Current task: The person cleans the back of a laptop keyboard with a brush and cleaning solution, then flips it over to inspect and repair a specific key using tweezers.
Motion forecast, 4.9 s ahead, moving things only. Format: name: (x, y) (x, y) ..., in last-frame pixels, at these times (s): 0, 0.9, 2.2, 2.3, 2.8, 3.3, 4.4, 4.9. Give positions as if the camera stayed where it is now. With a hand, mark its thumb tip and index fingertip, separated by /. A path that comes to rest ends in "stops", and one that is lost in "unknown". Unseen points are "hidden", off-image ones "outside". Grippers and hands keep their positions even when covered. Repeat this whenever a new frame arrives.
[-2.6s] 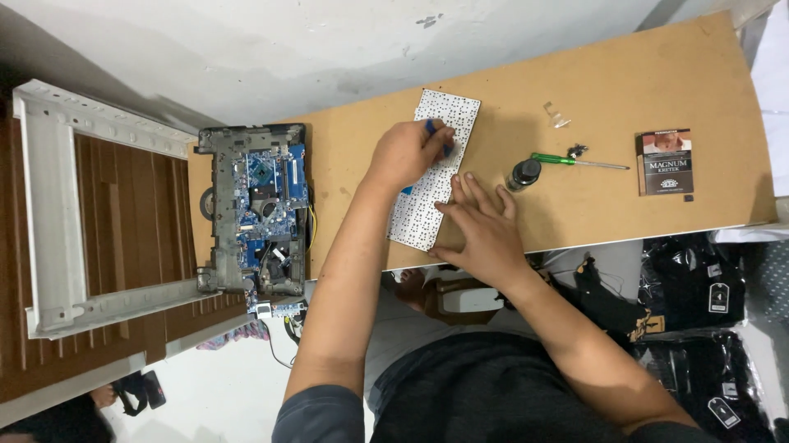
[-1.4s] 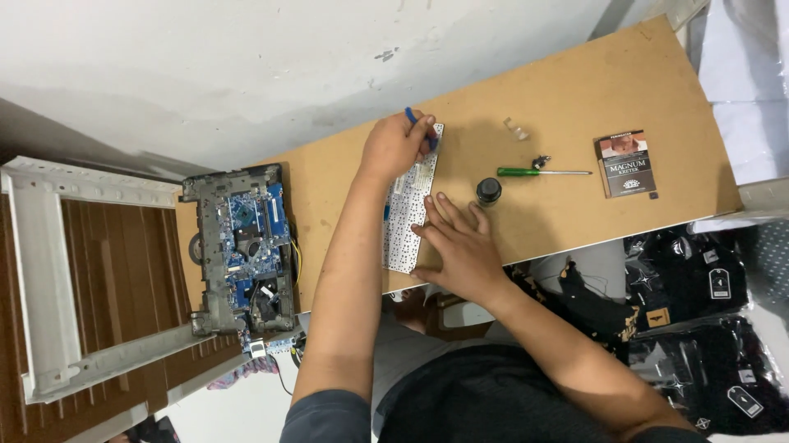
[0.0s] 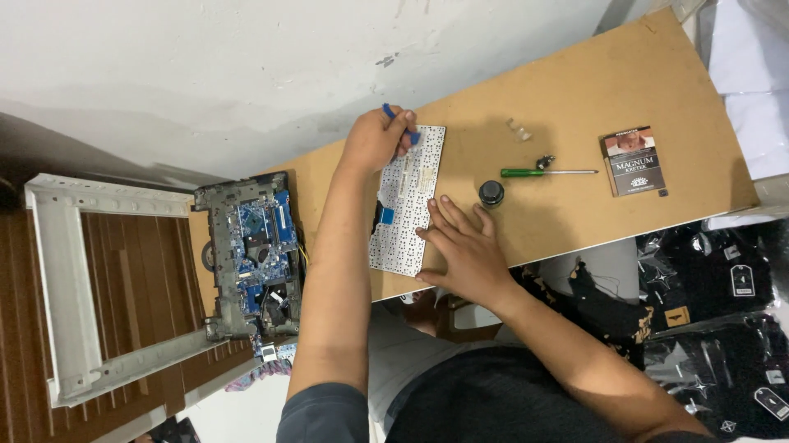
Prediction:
small blue brush: (401, 123) (376, 125) (368, 163) (375, 173) (389, 145) (416, 149) (343, 190) (382, 264)
left hand: (407, 114)/(416, 134) (383, 114)/(389, 132) (377, 154)/(383, 166) (382, 166)/(389, 183) (398, 137)/(401, 149) (427, 144)/(432, 161) (350, 190)/(356, 172) (390, 270)/(395, 258)

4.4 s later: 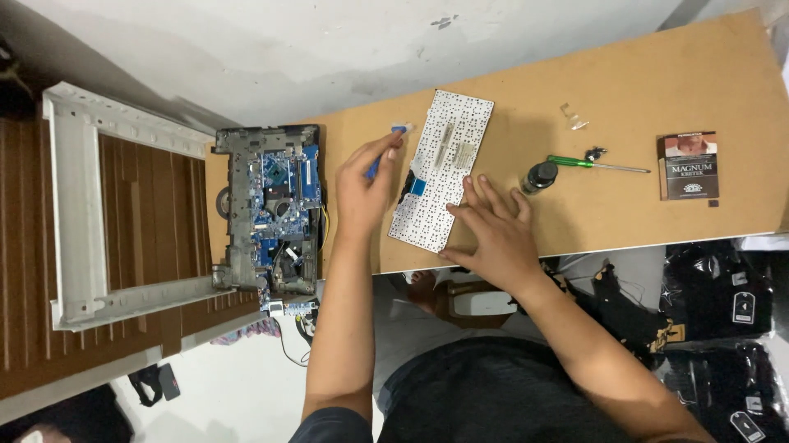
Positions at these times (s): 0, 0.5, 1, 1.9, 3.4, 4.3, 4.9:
laptop keyboard: (441, 171) (441, 168) (437, 167) (420, 208) (408, 207) (411, 205) (412, 220)
small blue brush: (385, 151) (410, 235) (418, 267) (527, 254) (431, 310) (439, 296) (401, 245)
green spray bottle: (539, 177) (539, 177) (539, 177) (539, 177) (546, 182) (577, 142) (577, 142)
left hand: (392, 152)/(402, 134) (417, 243)/(425, 231) (430, 265)/(421, 246) (366, 263)/(366, 207) (434, 296)/(446, 299) (444, 292)/(451, 285) (399, 245)/(413, 238)
right hand: (442, 256)/(449, 209) (443, 253)/(449, 209) (432, 263)/(429, 255) (510, 262)/(511, 257) (529, 194)/(547, 166) (480, 235)/(480, 161) (466, 246)/(470, 178)

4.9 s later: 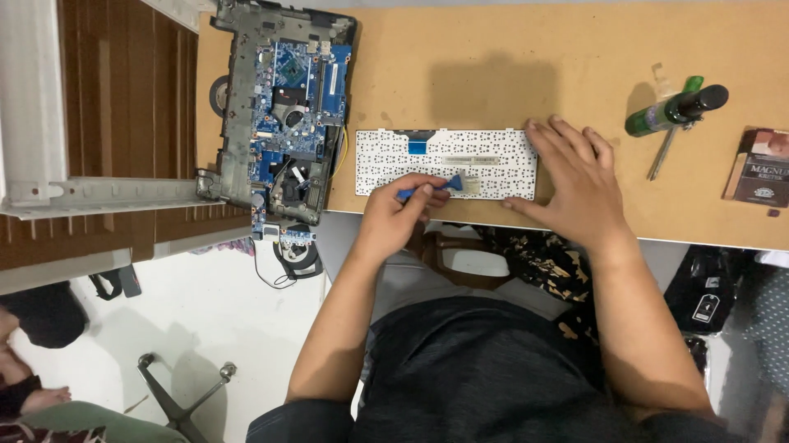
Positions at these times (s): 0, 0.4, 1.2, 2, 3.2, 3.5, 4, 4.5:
small blue brush: (430, 190) (424, 177) (450, 183) (487, 159) (531, 167) (510, 142) (529, 131) (498, 121)
left hand: (428, 189)/(445, 184) (433, 175)/(437, 170) (458, 181)/(465, 177) (494, 163)/(496, 165) (533, 181)/(524, 185) (513, 145)/(507, 151) (542, 143)/(532, 146) (506, 130)/(500, 132)
right hand: (501, 205)/(526, 129) (501, 202)/(527, 130) (501, 205)/(526, 133) (500, 206)/(525, 132) (504, 208)/(542, 117) (502, 211)/(551, 111) (499, 211)/(563, 107) (502, 211)/(562, 108)

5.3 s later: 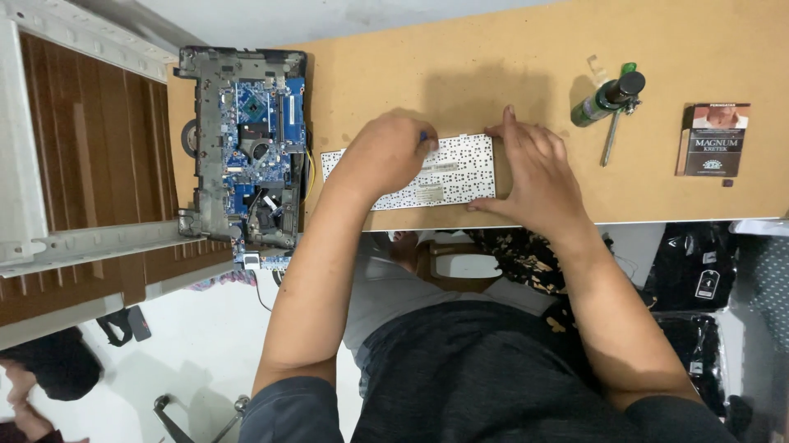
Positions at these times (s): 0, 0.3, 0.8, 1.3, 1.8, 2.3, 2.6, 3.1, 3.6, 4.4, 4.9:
laptop keyboard: (408, 175) (409, 176) (409, 175) (408, 175) (409, 175) (410, 177) (407, 177) (408, 177) (394, 180) (501, 138) (532, 155)
small blue brush: (424, 137) (410, 147) (381, 175) (401, 223) (384, 209) (408, 195) (378, 214) (340, 206) (399, 280) (383, 260) (361, 188)
left hand: (435, 142)/(438, 141) (420, 152)/(425, 150) (387, 176)/(397, 173) (408, 225)/(408, 208) (388, 217)/(392, 198) (414, 205)/(419, 188) (378, 228)/(387, 204) (346, 211)/(348, 192) (404, 287)/(412, 273) (386, 274)/(389, 249) (363, 198)/(344, 177)
right hand: (468, 209)/(506, 107) (467, 208)/(504, 108) (470, 208)/(502, 108) (467, 208)/(500, 108) (465, 208)/(502, 106) (470, 209)/(503, 108) (464, 210)/(504, 111) (469, 216)/(497, 113) (434, 222)/(434, 132) (536, 199)/(451, 120) (587, 191)/(474, 145)

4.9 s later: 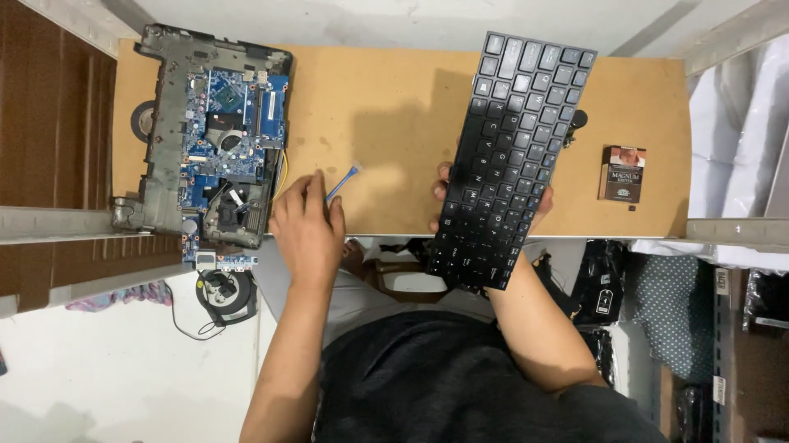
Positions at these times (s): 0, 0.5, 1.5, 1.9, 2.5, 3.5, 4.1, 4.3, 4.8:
laptop keyboard: (510, 164) (490, 160) (433, 172) (428, 176) (426, 175) (426, 177) (431, 178) (433, 179) (393, 179)
small blue brush: (337, 188) (343, 192) (419, 192) (405, 191) (428, 210) (421, 203) (328, 184) (363, 180) (363, 180)
open laptop base with blue motherboard: (207, 135) (207, 135) (207, 135) (207, 135) (207, 135) (207, 135) (207, 135) (207, 135) (165, 158)
left hand: (337, 199)/(320, 175) (353, 218)/(339, 188) (413, 213)/(431, 186) (399, 210)/(417, 183) (423, 231)/(443, 209) (417, 224)/(438, 205) (361, 201)/(357, 188) (272, 209)/(277, 196) (238, 248)/(147, 215)
right hand: (554, 195)/(459, 152) (527, 182)/(452, 162) (474, 174)/(418, 177) (469, 176)/(416, 176) (468, 172)/(406, 183) (470, 175)/(409, 187) (469, 186)/(408, 177) (468, 187)/(407, 178) (416, 187)/(360, 191)

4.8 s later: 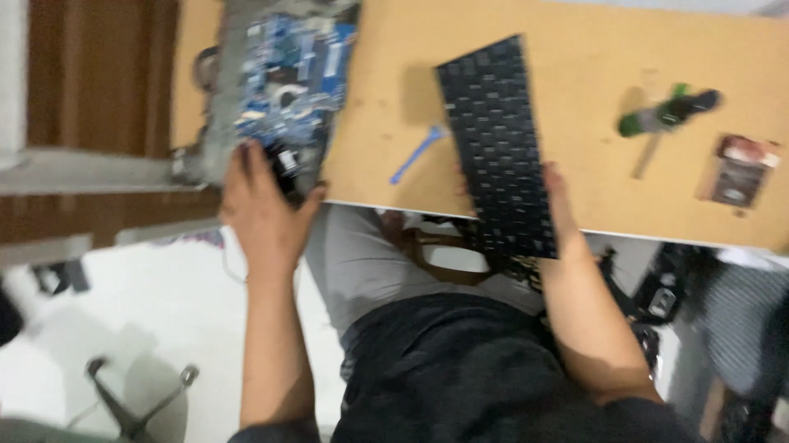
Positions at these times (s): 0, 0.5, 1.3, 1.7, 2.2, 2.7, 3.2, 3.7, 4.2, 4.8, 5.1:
laptop keyboard: (502, 150) (545, 152) (548, 154) (545, 151) (589, 139) (587, 146) (578, 149) (564, 160) (559, 158) (548, 154) (612, 142)
open laptop base with blue motherboard: (274, 89) (318, 67) (331, 73) stops
curved metal tweezers: hidden (367, 121) (393, 121) (405, 121) (477, 184) (575, 225) (572, 219) (570, 202) (547, 199) (535, 216) (550, 226)
left hand: (323, 191)/(251, 143) (341, 169)/(279, 117) (387, 135)/(379, 102) (402, 135)/(396, 123) (465, 195)/(478, 176) (546, 233)/(566, 214) (527, 218)/(568, 206) (525, 213)/(559, 195) (527, 211)/(542, 197) (520, 212)/(535, 213) (534, 227)/(553, 233)
right hand: (529, 165)/(458, 156) (593, 170)/(508, 161) (600, 167)/(517, 151) (603, 160)/(531, 150) (643, 148)/(558, 134) (668, 202)/(531, 153) (665, 199)/(549, 148) (641, 193)/(559, 154) (636, 196)/(519, 156) (612, 197)/(528, 183) (604, 249)/(565, 142)

